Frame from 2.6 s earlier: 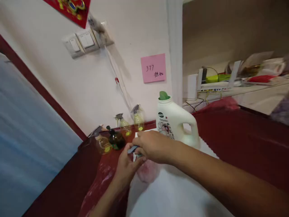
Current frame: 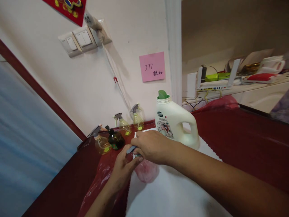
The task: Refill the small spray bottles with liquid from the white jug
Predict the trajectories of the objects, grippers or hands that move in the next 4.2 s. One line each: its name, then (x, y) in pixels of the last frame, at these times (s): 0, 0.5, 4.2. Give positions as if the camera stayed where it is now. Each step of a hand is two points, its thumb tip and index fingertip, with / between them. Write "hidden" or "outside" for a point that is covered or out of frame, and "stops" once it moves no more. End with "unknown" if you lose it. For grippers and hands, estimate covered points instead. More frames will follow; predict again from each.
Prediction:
pink spray bottle: (147, 169) (147, 170) (211, 124)
left hand: (143, 155)/(140, 153) (144, 156)/(140, 153) (95, 155)/(88, 149)

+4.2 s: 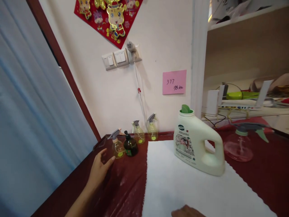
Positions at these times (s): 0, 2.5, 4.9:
yellow translucent bottle: (118, 148) outside outside
grey and peach spray head with tube: (115, 134) (160, 196) hidden

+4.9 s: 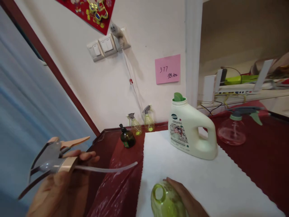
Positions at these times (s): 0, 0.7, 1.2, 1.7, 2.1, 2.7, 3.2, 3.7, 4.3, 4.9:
yellow translucent bottle: (166, 203) hidden hidden (167, 195) (160, 162) stops
white jug with green spout: (191, 130) (191, 130) (191, 130) (191, 130) (191, 130) (187, 131) (196, 148) (200, 162) stops

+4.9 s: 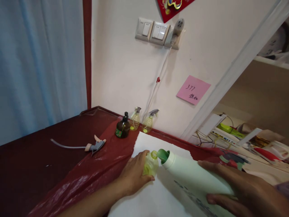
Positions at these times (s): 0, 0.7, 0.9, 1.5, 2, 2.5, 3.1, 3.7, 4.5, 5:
white jug with green spout: (199, 184) (199, 183) (199, 183) (200, 183) (201, 182) (202, 181) (203, 180) (204, 179) stops
right hand: (210, 189)/(198, 165) (209, 185)/(195, 162) (207, 185)/(195, 162) (209, 184)/(196, 161) (211, 182)/(196, 160) (213, 182)/(196, 159) (211, 177)/(195, 156) (210, 177)/(195, 154) (211, 176)/(193, 152) (210, 175)/(192, 151)

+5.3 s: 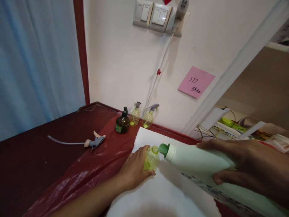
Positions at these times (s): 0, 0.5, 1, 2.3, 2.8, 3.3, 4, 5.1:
white jug with green spout: (208, 172) (208, 173) (209, 173) (209, 173) (209, 173) (209, 173) (209, 173) (210, 180)
right hand: (216, 170)/(196, 147) (216, 169)/(196, 147) (216, 169)/(196, 148) (216, 169)/(195, 147) (215, 169)/(196, 148) (216, 169)/(195, 147) (216, 170)/(195, 147) (210, 175)/(199, 151)

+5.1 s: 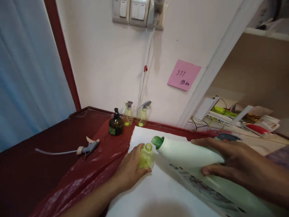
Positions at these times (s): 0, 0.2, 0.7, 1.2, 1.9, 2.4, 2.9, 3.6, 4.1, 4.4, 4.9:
grey and peach spray head with tube: (89, 147) (89, 147) (89, 147) (89, 147) (89, 147) (87, 147) (107, 141) (147, 129) (150, 132) (149, 132) (149, 135)
white jug with green spout: (202, 169) (203, 164) (180, 138) stops
left hand: (149, 169)/(145, 146) (147, 168)/(143, 145) (145, 165)/(142, 144) (146, 164)/(141, 142) (131, 163)/(131, 141) (76, 152)/(84, 148) unknown
right hand: (200, 164)/(190, 143) (202, 153)/(199, 135) (188, 136)/(197, 127) (198, 145)/(209, 136) (143, 161)/(148, 144) (141, 161)/(147, 144) (141, 161)/(147, 144) stops

